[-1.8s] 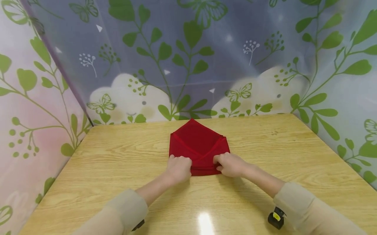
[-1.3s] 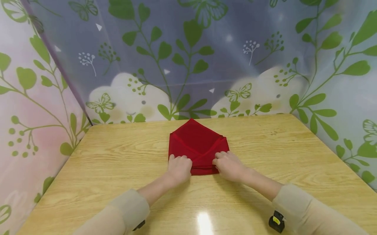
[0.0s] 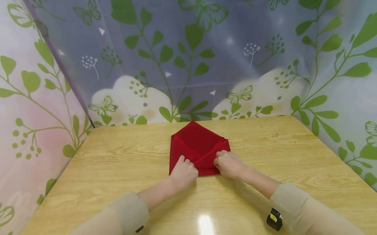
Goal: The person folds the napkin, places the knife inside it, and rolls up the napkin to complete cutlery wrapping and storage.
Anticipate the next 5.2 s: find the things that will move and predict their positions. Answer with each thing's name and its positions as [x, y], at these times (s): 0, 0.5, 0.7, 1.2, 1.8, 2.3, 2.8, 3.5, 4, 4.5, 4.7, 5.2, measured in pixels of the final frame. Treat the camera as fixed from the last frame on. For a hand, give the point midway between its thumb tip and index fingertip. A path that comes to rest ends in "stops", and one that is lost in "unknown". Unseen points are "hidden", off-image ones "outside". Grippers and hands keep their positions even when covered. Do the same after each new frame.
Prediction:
left hand: [188, 173] [189, 171] [189, 169] [188, 167] [188, 166] [186, 166] [188, 166] [187, 169] [187, 168] [186, 166] [185, 166] [183, 165]

